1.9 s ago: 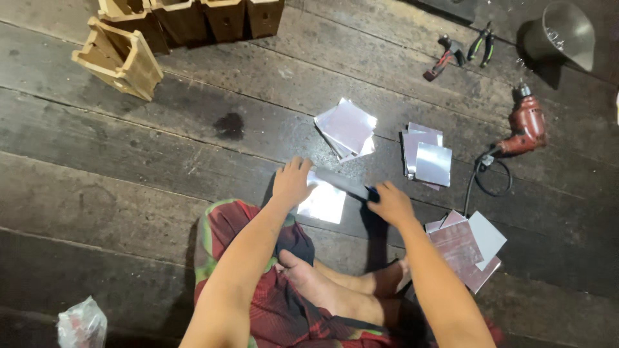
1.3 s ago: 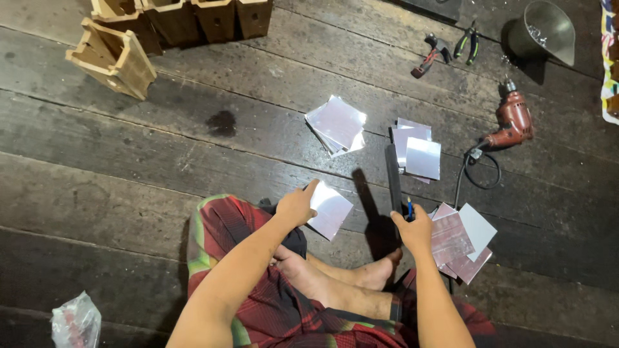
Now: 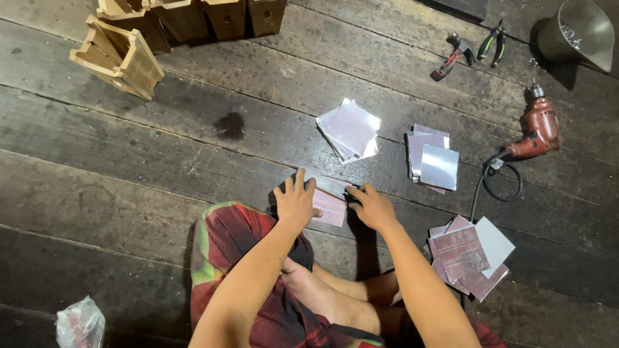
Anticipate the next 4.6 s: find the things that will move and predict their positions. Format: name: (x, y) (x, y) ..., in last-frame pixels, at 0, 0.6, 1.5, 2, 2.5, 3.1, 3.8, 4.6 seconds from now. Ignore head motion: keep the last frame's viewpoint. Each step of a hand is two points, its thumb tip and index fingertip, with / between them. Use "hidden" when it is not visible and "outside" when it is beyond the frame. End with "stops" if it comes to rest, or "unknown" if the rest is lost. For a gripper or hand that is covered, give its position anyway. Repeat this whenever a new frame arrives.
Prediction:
square shiny metal sheet: (326, 203) (326, 203) (326, 203) (326, 203) (326, 203) (326, 203) (325, 205) (330, 224)
gray metal ruler: (331, 185) (327, 183) (332, 183) (332, 182) (333, 181) (331, 181) (372, 201) (371, 197)
blue and black pen: (352, 196) (350, 190) (316, 187) (313, 186) (317, 186) (359, 198) (404, 217) (388, 217)
left hand: (321, 215)/(311, 182) (312, 192)/(306, 179) (304, 176)/(304, 169) (301, 175)/(302, 167) (302, 175)/(301, 166) (304, 175)/(301, 166) (319, 221)/(321, 179) (318, 234)/(328, 199)
right hand: (351, 204)/(348, 190) (349, 197)/(345, 183) (324, 189)/(318, 188) (323, 189)/(318, 194) (324, 189)/(322, 191) (359, 201)/(360, 201) (397, 221)/(403, 227) (376, 225)/(389, 218)

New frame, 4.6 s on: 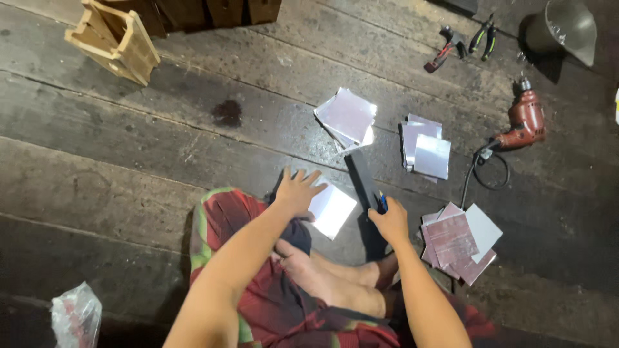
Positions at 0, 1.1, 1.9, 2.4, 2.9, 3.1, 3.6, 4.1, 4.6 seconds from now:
square shiny metal sheet: (327, 207) (321, 185) stops
gray metal ruler: (366, 184) (329, 173) stops
blue and black pen: (382, 203) (351, 182) (334, 180) (320, 177) (323, 177) (349, 185) (322, 177) (361, 189) (361, 206)
left hand: (314, 219)/(324, 185) (318, 185)/(316, 158) (309, 164)/(310, 163) (307, 161)/(308, 157) (305, 159)/(308, 157) (305, 159)/(309, 157) (302, 159)/(307, 157) (304, 158)/(307, 157) (306, 170)/(307, 159)
right hand: (371, 211)/(383, 205) (349, 187)/(350, 174) (339, 185)/(335, 178) (322, 183)/(324, 183) (332, 175)/(326, 181) (351, 187)/(353, 188) (325, 185)/(327, 180) (362, 191)/(365, 192) (347, 211)/(361, 203)

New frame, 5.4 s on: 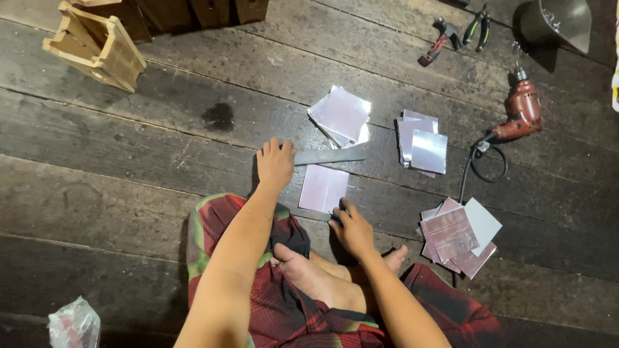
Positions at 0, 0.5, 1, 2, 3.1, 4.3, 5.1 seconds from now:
gray metal ruler: (320, 157) (322, 157) (322, 157) (322, 157) (322, 157) (327, 173) (328, 176)
blue and black pen: (341, 209) (357, 211) (353, 217) (341, 227) (356, 219) (371, 182) (361, 175)
left hand: (294, 151)/(287, 149) (321, 206)/(317, 170) (325, 208)/(315, 169) (354, 204)/(353, 203) (324, 185)/(318, 182) (316, 180)/(323, 166) (324, 198)/(324, 170)
right hand: (331, 224)/(335, 211) (349, 213)/(349, 207) (349, 216)/(346, 209) (342, 216)/(346, 212) (356, 226)/(354, 222) (358, 192)/(369, 180) (339, 198)/(355, 174)

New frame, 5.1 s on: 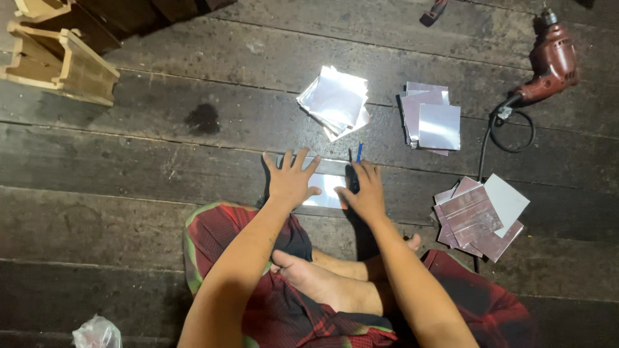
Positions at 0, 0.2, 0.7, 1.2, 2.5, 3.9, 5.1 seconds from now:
gray metal ruler: (322, 166) (323, 165) (324, 165) (327, 164) (322, 165) (324, 164) (311, 136)
blue and black pen: (358, 161) (360, 164) (359, 161) (339, 180) (329, 185) (404, 202) (373, 196)
left hand: (319, 190)/(317, 160) (319, 189)/(318, 159) (311, 162)/(313, 158) (308, 158)/(304, 152) (307, 159)/(302, 148) (306, 167)/(311, 149) (335, 190)/(313, 152)
right hand: (337, 188)/(352, 161) (335, 187)/(357, 156) (334, 189)/(355, 156) (323, 223)/(338, 174) (322, 181)/(326, 183) (399, 194)/(397, 192) (353, 201)/(370, 184)

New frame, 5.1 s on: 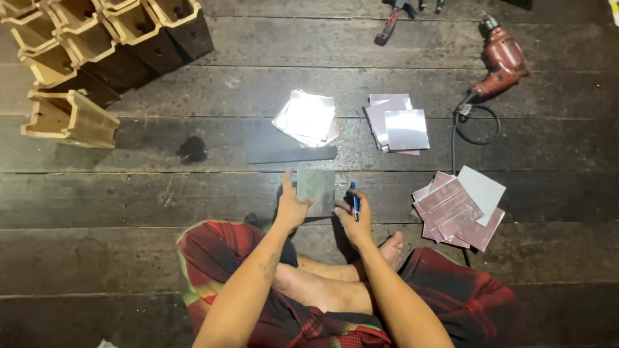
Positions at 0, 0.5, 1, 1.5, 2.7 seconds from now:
square shiny metal sheet: (315, 192) (338, 199) (445, 200) (457, 203) (457, 203)
blue and black pen: (355, 201) (382, 214) (490, 225) (372, 242) (270, 234)
left hand: (313, 198)/(289, 166) (331, 202)/(323, 186) (330, 205)/(320, 191) (358, 225)/(360, 214) (275, 208)/(273, 215)
right hand: (336, 209)/(351, 191) (360, 217)/(378, 202) (465, 225)/(492, 213) (341, 273)/(375, 221) (417, 322)/(437, 303)

